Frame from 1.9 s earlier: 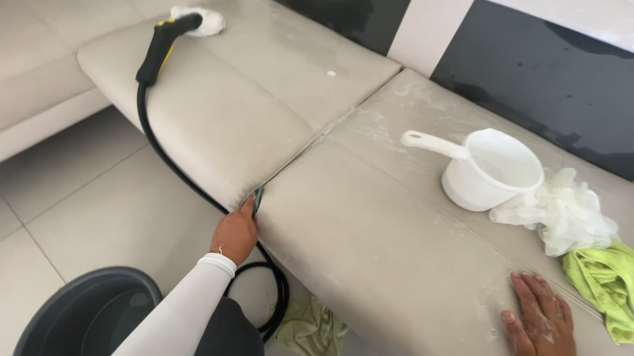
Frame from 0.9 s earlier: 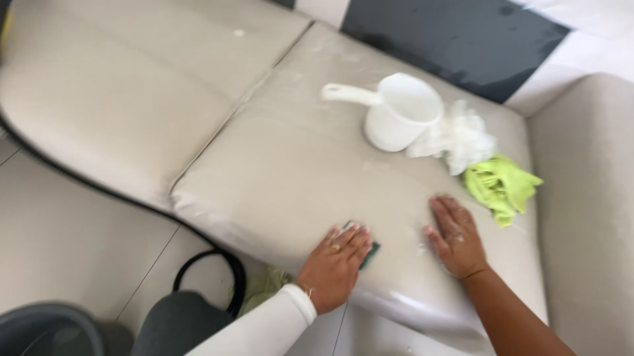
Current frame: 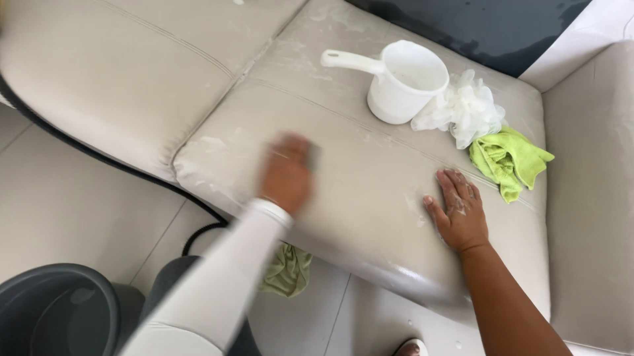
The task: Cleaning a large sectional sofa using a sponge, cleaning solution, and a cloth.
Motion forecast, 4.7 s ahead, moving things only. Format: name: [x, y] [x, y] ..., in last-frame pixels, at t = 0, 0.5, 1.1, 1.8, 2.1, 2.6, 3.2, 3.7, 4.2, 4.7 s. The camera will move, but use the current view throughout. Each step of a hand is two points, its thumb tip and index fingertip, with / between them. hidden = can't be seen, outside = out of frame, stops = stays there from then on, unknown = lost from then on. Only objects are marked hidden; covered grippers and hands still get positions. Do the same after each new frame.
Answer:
dark green scouring sponge: [307, 155] [344, 230] [169, 202] [173, 206] [166, 199] [175, 193] [165, 186] [195, 185] [172, 204] [201, 205]
left hand: [311, 180]/[309, 149] [322, 233]/[333, 212] [192, 203]/[164, 201] [208, 208]/[199, 212] [171, 211]/[169, 200] [175, 201]/[172, 185] [163, 191]/[161, 178] [187, 193]/[193, 183] [176, 221]/[174, 206] [213, 233]/[204, 208]
right hand: [429, 201]/[440, 175] [387, 182]/[386, 166] [371, 189]/[375, 164] [374, 189]/[380, 166] [376, 206]/[374, 192] [376, 188]/[376, 173] [380, 188]/[381, 173] [381, 185]/[381, 173] [386, 187]/[387, 171] [280, 216]/[280, 191]

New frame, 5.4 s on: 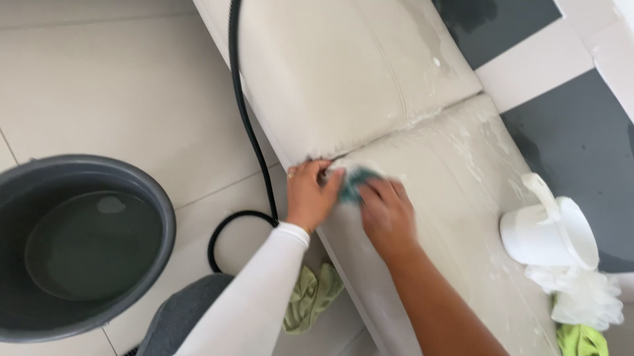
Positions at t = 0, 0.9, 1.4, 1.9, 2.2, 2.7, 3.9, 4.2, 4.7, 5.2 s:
dark green scouring sponge: [357, 184] [391, 276] [328, 188] [322, 186] [319, 185] [317, 183] [350, 208] outside [407, 264] [415, 292]
left hand: [342, 172]/[330, 163] [320, 160]/[330, 158] [297, 154]/[307, 155] unknown
right hand: [368, 202]/[361, 189] [406, 275]/[385, 260] [340, 203]/[329, 188] [313, 121]/[310, 107] [325, 222]/[328, 216] [325, 223]/[324, 216] [366, 227]/[354, 216] outside [407, 279]/[409, 274] [411, 306]/[414, 301]

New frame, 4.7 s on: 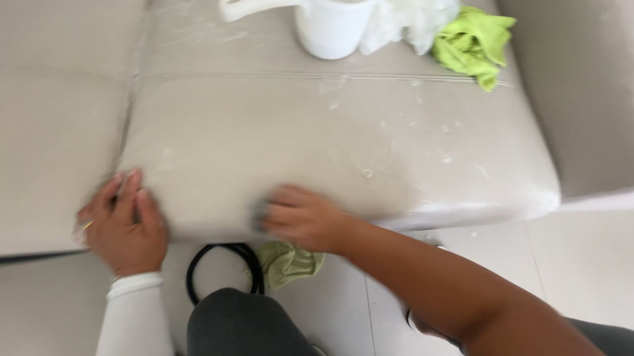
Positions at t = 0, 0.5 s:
dark green scouring sponge: [263, 215] [307, 217]
left hand: [142, 194]/[137, 180] [207, 200]/[203, 183]
right hand: [278, 225]/[271, 224] [316, 231]/[315, 224]

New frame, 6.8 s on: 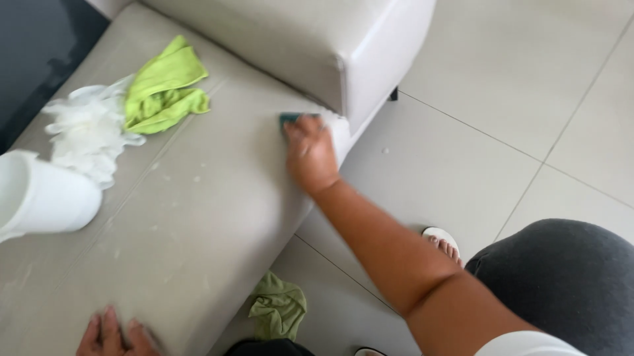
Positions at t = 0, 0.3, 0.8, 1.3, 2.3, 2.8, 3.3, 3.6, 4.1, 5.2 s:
dark green scouring sponge: [293, 123] [182, 243] [197, 228] [205, 190] hidden [102, 343] [105, 310] [128, 279] [51, 316] [101, 211]
left hand: [128, 338]/[113, 326] [119, 326]/[98, 316] [103, 325]/[86, 314] [100, 323]/[82, 312] [114, 214]/[85, 202] outside/[104, 339] [131, 325]/[102, 313] [126, 307]/[97, 293] [74, 327]/[52, 316] [103, 219]/[88, 201]
right hand: [289, 154]/[275, 143] [211, 248]/[195, 239] [225, 234]/[208, 222] [228, 204]/[212, 196] unknown

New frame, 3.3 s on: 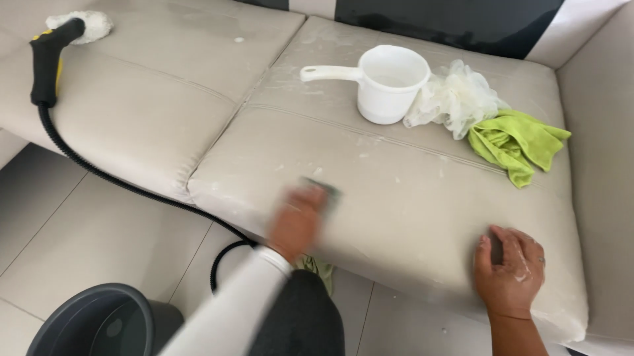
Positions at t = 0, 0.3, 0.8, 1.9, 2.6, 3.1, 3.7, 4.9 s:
dark green scouring sponge: [321, 195] [350, 201] [305, 159] [376, 154] [303, 122] [300, 119] [245, 115] hidden
left hand: [313, 217]/[319, 193] [328, 208]/[332, 183] [301, 177]/[303, 159] [372, 158]/[379, 142] [306, 126]/[311, 120] [301, 123]/[305, 121] [243, 124]/[244, 120] [343, 116]/[350, 80]
right hand: [483, 240]/[491, 234] [466, 222]/[482, 210] [436, 186]/[458, 171] [415, 177]/[433, 156] [417, 180]/[431, 157] [418, 180]/[431, 157] [415, 173]/[431, 151] [377, 190]/[384, 167]

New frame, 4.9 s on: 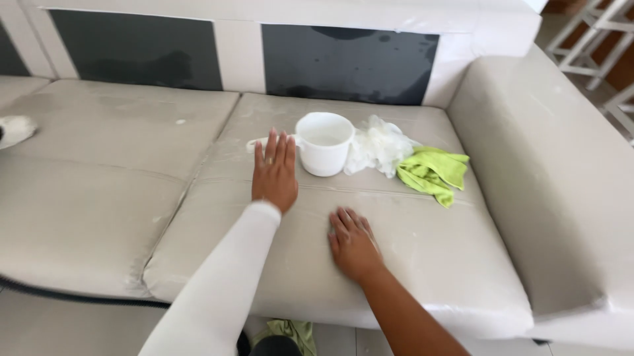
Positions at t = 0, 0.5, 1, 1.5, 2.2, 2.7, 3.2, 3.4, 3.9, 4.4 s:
dark green scouring sponge: hidden [354, 226] [354, 221] [268, 206] [321, 186] [286, 189] [305, 236] [411, 240] [387, 229] [360, 220]
white plastic dipper with handle: [324, 143] [277, 114] [79, 145] [153, 145] [153, 145] [153, 145] [153, 145] hidden hidden hidden
left hand: [291, 173]/[292, 142] [266, 133]/[245, 139] [79, 162]/[53, 173] [250, 219]/[247, 203] [250, 218]/[251, 201] [243, 223]/[248, 207] [247, 226]/[252, 211] [245, 224]/[250, 209] [240, 224]/[246, 209] [236, 226]/[242, 210]
right hand: [334, 236]/[336, 213] [353, 245]/[351, 229] [354, 235]/[351, 222] [275, 215]/[273, 207] [330, 196]/[324, 193] [305, 197]/[301, 189] [326, 252]/[323, 233] [400, 262]/[396, 239] [386, 252]/[382, 230] [365, 238]/[359, 221]

